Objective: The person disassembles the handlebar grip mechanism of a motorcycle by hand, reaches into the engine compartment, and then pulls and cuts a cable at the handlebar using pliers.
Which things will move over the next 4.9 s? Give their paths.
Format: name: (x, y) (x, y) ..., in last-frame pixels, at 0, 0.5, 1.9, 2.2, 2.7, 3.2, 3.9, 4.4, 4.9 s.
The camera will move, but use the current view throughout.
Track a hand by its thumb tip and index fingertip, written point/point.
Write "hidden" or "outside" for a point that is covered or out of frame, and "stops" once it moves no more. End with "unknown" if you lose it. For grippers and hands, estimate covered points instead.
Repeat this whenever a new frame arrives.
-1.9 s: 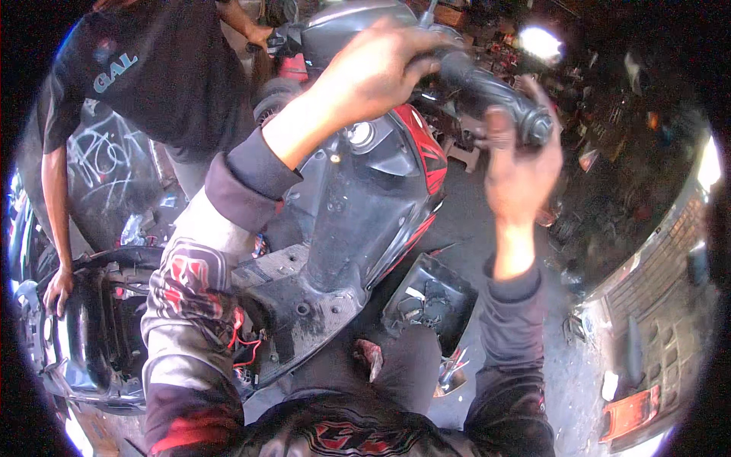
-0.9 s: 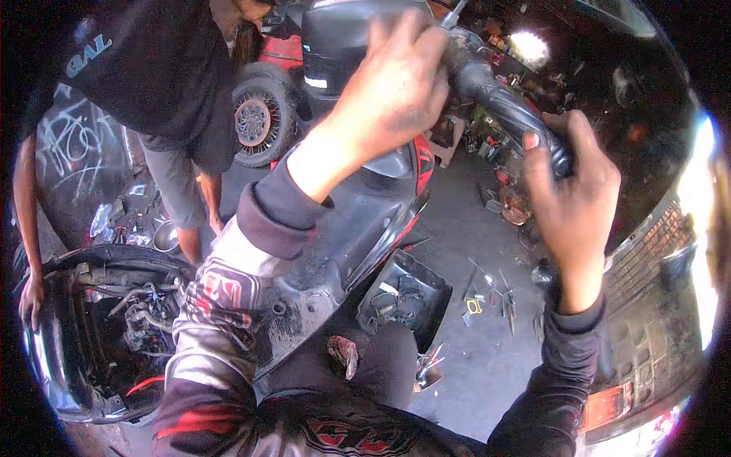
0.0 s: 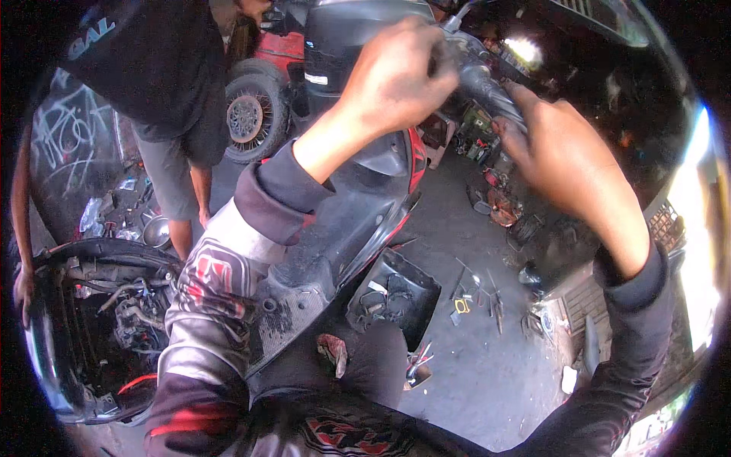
black handlebar throttle grip: (503, 106) (500, 105) (523, 121) stops
thin throttle cable: hidden hidden hidden (431, 89) (429, 87) (434, 101) (440, 97) (432, 119) (429, 121)
left hand: (450, 66)/(438, 57) (448, 56)/(441, 37) (440, 77)/(440, 51) (428, 75)/(425, 57) (423, 76)/(421, 58) (412, 60)/(419, 44) (431, 74)/(441, 48) (428, 71)/(439, 37) (425, 90)/(453, 30)
right hand: (506, 127)/(511, 94) (504, 125)/(509, 91) (500, 143)/(474, 130) (435, 105)/(426, 92) (440, 88)/(442, 92) (453, 111)/(443, 116) (467, 111)/(460, 106) (445, 134)/(452, 125) (450, 133)/(444, 130)

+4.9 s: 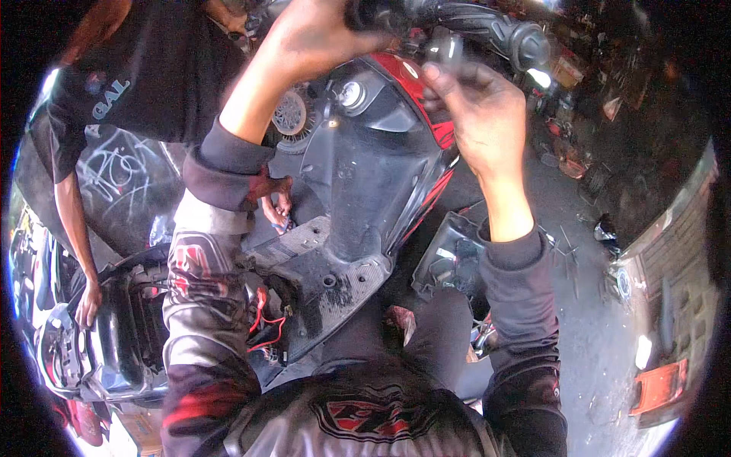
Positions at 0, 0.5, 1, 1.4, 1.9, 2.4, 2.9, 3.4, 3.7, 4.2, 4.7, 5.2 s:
thin throttle cable: (409, 65) (396, 45) hidden hidden hidden hidden hidden hidden hidden hidden (417, 46) (397, 67)
left hand: (386, 36)/outside (395, 24)/outside (391, 21)/outside (394, 13)/outside (400, 5)/outside (403, 16)/outside (399, 21)/outside (383, 10)/outside (393, 14)/outside (404, 76)/(427, 57) (411, 74)/(411, 57) (406, 79)/(403, 72)
right hand: (432, 70)/(433, 70) (433, 34)/(414, 47) (442, 35)/(432, 42) (423, 63)/(417, 62) (414, 55)/(427, 39) (417, 57)/(430, 46) (438, 37)/(428, 34) (437, 39)/(419, 39) (441, 41)/(424, 43) (443, 52)/(427, 52) (444, 90)/(444, 73) (393, 297)/(390, 295)

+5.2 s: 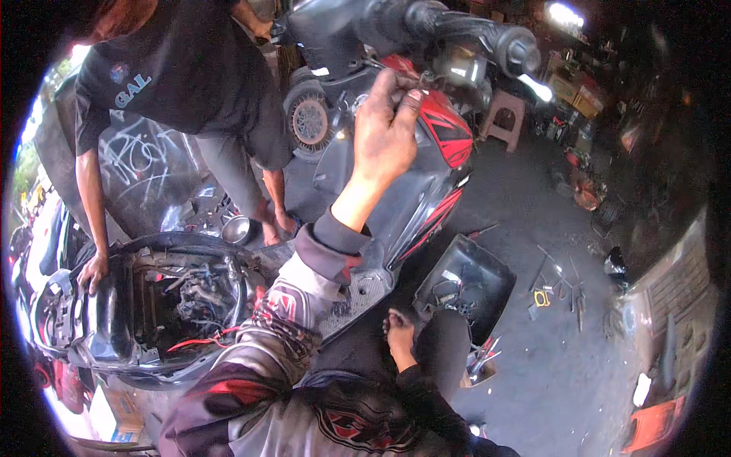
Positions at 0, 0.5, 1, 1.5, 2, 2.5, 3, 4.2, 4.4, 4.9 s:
thin throttle cable: (409, 82) (409, 89) (407, 88) (396, 74) (402, 83) hidden hidden (385, 87) (386, 85) (379, 87)
left hand: (417, 94)/(415, 87) (416, 105)/(421, 98) (426, 112)/(426, 103) (410, 98)/(405, 88) (500, 292)/(511, 266) (519, 350)/(513, 333) (505, 275)/(518, 253) (414, 133)/(402, 114) (413, 133)/(403, 117) (413, 131)/(394, 106)
right hand: (393, 314)/(390, 312) (380, 339)/(382, 336) (378, 342)/(381, 338) (378, 343)/(380, 341) (377, 345)/(381, 341) (534, 322)/(526, 315) (385, 346)/(391, 339) stops

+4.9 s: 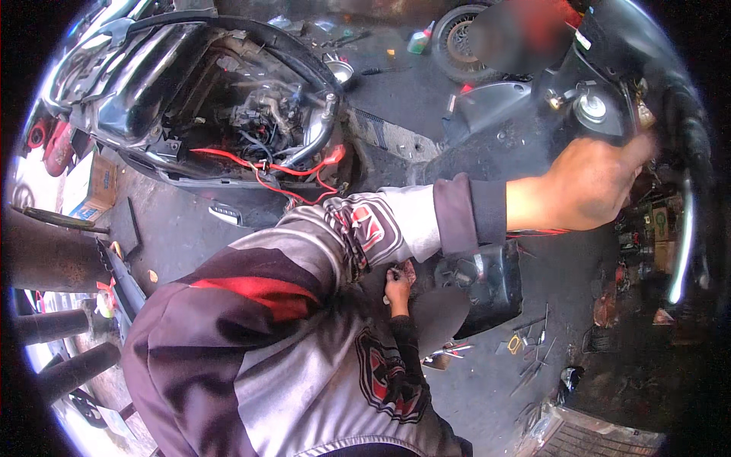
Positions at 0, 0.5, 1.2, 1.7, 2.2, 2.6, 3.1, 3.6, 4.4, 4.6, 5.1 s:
black handlebar throttle grip: (689, 131) (689, 131) (699, 198) hidden hidden hidden hidden hidden hidden hidden hidden
thin throttle cable: (635, 120) hidden hidden hidden (659, 150) (661, 144) (654, 130) (653, 132) (660, 141) (662, 139) (666, 146)
green-handled cutting pliers: hidden hidden hidden hidden hidden hidden hidden (642, 323) (646, 206) (647, 199) (641, 192)
left hand: (631, 181)/(641, 153) (641, 134)/(643, 110) unknown
right hand: (388, 272)/(393, 268) (451, 281)/(454, 264) unknown

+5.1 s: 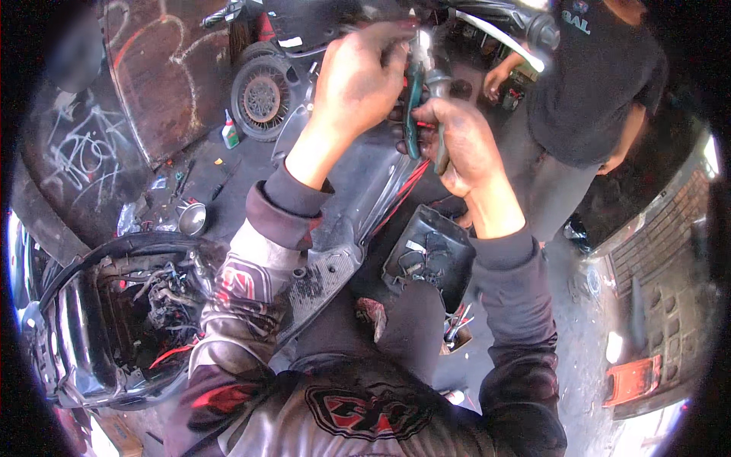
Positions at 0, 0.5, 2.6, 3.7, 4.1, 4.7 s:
thin throttle cable: (409, 34) (389, 43) hidden hidden hidden hidden
green-handled cutting pliers: (424, 94) (419, 83) hidden (267, 24) (335, 89) (349, 95)
dark-handled metal pliers: hidden hidden hidden (423, 373) (432, 349) (460, 261)
left hand: (407, 47)/(406, 34) (394, 58)/(391, 47) unknown
right hand: (418, 95)/(408, 100) (402, 99)/(407, 112) unknown

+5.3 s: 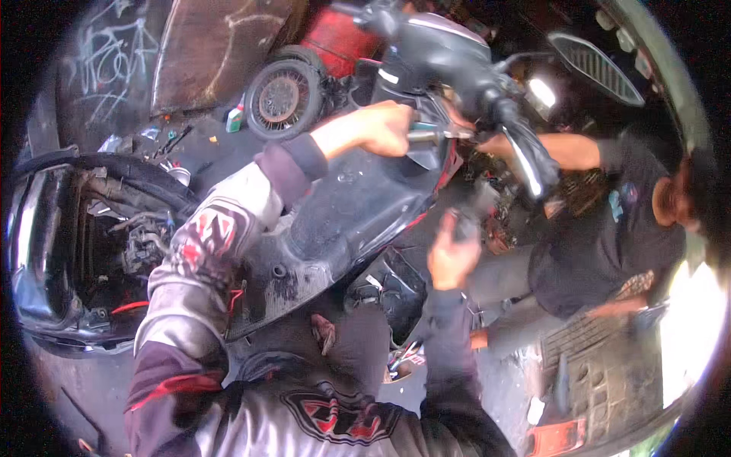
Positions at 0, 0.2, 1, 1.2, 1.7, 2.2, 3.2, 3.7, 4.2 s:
green-handled cutting pliers: (425, 134) (428, 130) (440, 152) (433, 157) (444, 152) (450, 159) (455, 158) (424, 163) (441, 164)
dark-handled metal pliers: (464, 225) (578, 315) (579, 301) (472, 199) (565, 249) (498, 186) (594, 258) (439, 273) hidden
left hand: (395, 138)/(409, 123) (395, 138)/(415, 124) (427, 178)/(435, 150) (427, 176)/(434, 146) (427, 174)/(436, 147) (434, 179)/(442, 157) (433, 178)/(441, 154) (421, 178)/(424, 151) (439, 195)/(427, 154)
right hand: (451, 205)/(455, 205) (557, 300)/(572, 246) (527, 222)/(532, 211) (466, 205)/(475, 202) (513, 230)/(519, 210) (485, 207)/(494, 203) (473, 199)/(481, 200) (426, 283)/(438, 285) (432, 341)/(438, 341)

